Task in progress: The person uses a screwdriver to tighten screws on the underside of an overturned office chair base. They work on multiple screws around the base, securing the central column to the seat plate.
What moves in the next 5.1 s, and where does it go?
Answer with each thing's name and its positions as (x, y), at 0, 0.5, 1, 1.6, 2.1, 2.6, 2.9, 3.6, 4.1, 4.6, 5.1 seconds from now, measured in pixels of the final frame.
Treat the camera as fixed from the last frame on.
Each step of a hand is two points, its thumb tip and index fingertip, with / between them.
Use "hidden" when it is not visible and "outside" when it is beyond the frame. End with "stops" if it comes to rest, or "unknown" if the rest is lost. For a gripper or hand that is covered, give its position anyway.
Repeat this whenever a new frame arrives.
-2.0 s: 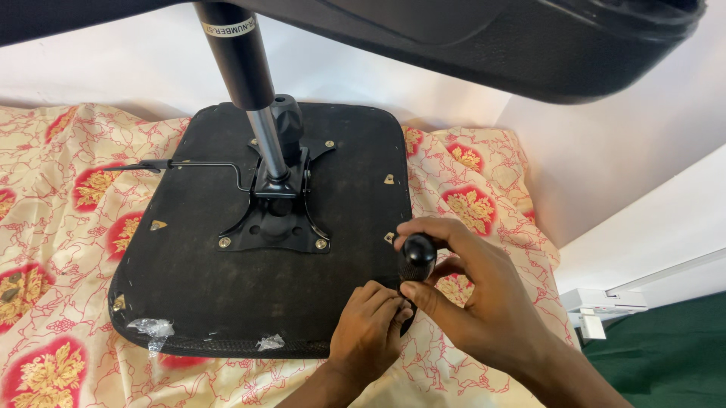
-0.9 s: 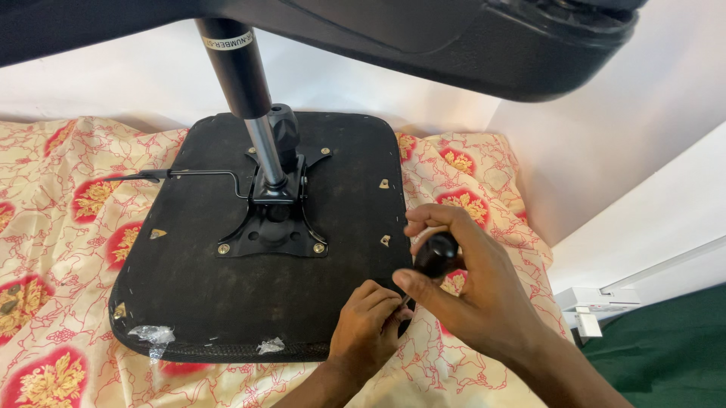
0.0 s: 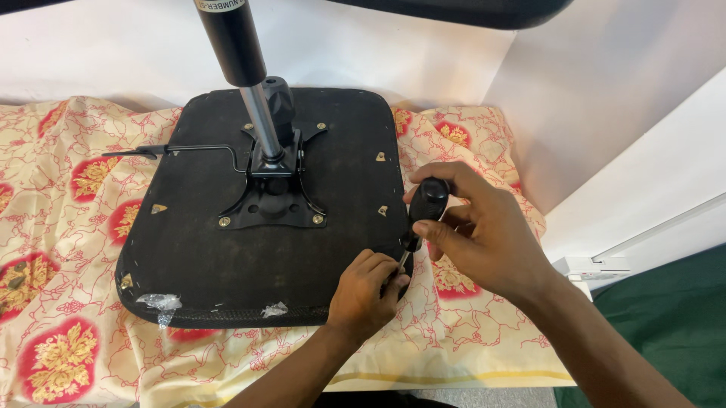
black-handled screwdriver: (423, 214) (433, 227) (429, 232) (431, 236) (400, 224) (426, 238) (416, 227) (418, 223) (408, 229) (408, 230) (420, 230)
right hand: (419, 229)/(414, 182) (409, 240)/(419, 186) (402, 234)/(442, 207) (405, 247)/(432, 206) (407, 249)/(408, 203) (394, 254)/(410, 229) (405, 250)/(411, 209) (396, 242)/(413, 195) (396, 249)/(406, 195) (396, 250)/(393, 202) (388, 239)/(420, 209)

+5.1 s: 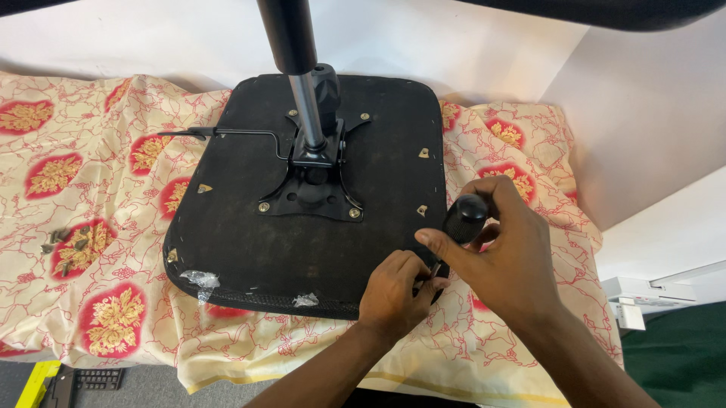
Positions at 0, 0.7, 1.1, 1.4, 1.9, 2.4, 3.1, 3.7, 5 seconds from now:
right hand: (424, 233)/(461, 205) (423, 248)/(449, 205) (446, 248)/(450, 191) (432, 248)/(460, 204) (446, 259)/(442, 205) (421, 246)/(443, 208) (419, 246)/(438, 211) (442, 247)/(460, 199) (438, 238)/(457, 211)

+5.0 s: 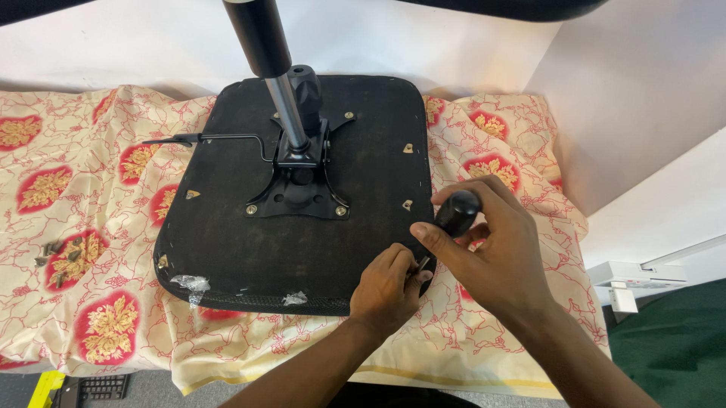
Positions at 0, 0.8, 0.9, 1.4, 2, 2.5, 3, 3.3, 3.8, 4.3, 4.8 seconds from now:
black-handled screwdriver: (450, 221) (460, 234) (459, 235) (450, 225) (444, 217) (455, 211) (450, 207) (455, 211) (444, 214) (451, 224) (445, 218)
right hand: (417, 229)/(435, 202) (419, 229)/(449, 201) (419, 237)/(437, 194) (427, 224)/(437, 193) (427, 223)/(432, 179) (429, 200)/(443, 193) (437, 223)/(440, 173) (425, 209)/(458, 190) (441, 231)/(436, 177) (423, 222)/(466, 200) (431, 234)/(448, 189)

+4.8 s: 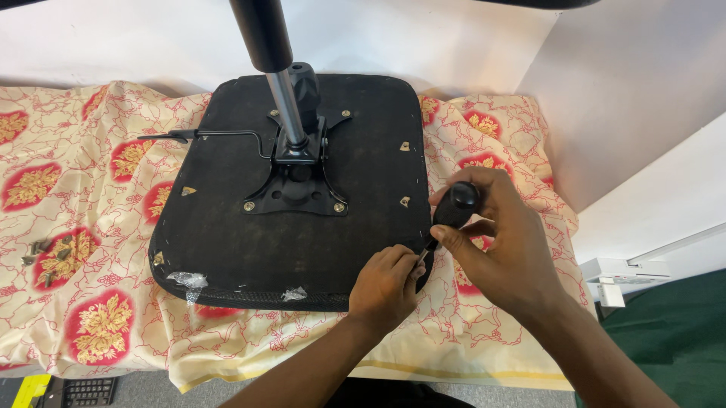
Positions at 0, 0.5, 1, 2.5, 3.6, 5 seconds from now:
black-handled screwdriver: (449, 215) (462, 225) (460, 222) (455, 223) (461, 228) (453, 225)
right hand: (436, 231)/(453, 187) (432, 234)/(455, 184) (430, 221)/(450, 190) (418, 235)/(445, 205) (429, 233)/(452, 186) (421, 222)/(446, 201)

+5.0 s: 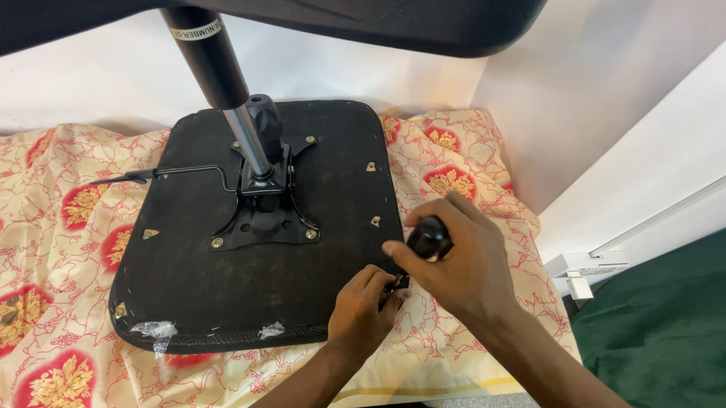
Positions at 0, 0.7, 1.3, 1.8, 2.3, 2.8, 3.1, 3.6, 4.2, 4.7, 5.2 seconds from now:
black-handled screwdriver: (422, 247) (423, 243) (409, 243) (414, 251) (403, 249) (410, 240) (413, 243) (408, 243) (418, 250) (417, 246) (422, 256)
right hand: (392, 247)/(414, 224) (391, 248)/(410, 214) (395, 257)/(395, 214) (391, 268)/(389, 211) (386, 267)/(398, 226) (393, 256)/(398, 199) (395, 257)/(402, 221) (396, 271)/(394, 214) (392, 258)/(416, 235) (406, 266)/(393, 225) (393, 254)/(418, 240)

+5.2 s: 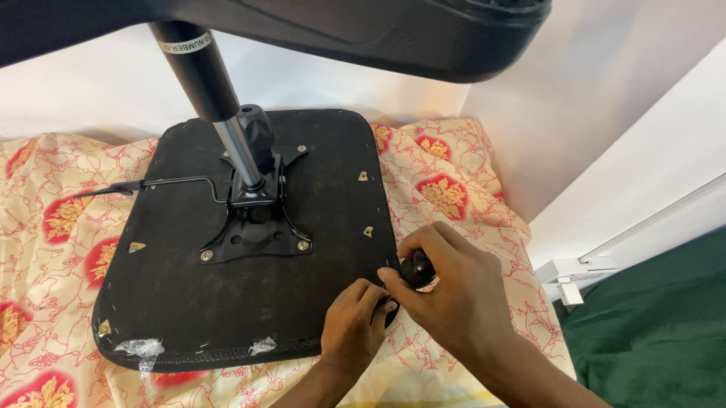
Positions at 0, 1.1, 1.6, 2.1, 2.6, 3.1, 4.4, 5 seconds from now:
black-handled screwdriver: (413, 273) (411, 262) (395, 261) (409, 259) (405, 239) (404, 281) (383, 270) (419, 264)
left hand: (391, 302)/(383, 299) (392, 302)/(384, 295) (380, 300)/(382, 299) (391, 299)/(380, 291) (385, 297)/(384, 294) (387, 307)/(381, 301) (375, 301)/(376, 299) (390, 303)/(381, 296)
right hand: (384, 272)/(409, 257) (385, 272)/(417, 244) (395, 279)/(384, 224) (389, 280)/(407, 244) (405, 264)/(408, 201) (395, 299)/(398, 264) (380, 284)/(380, 247) (394, 259)/(433, 246)

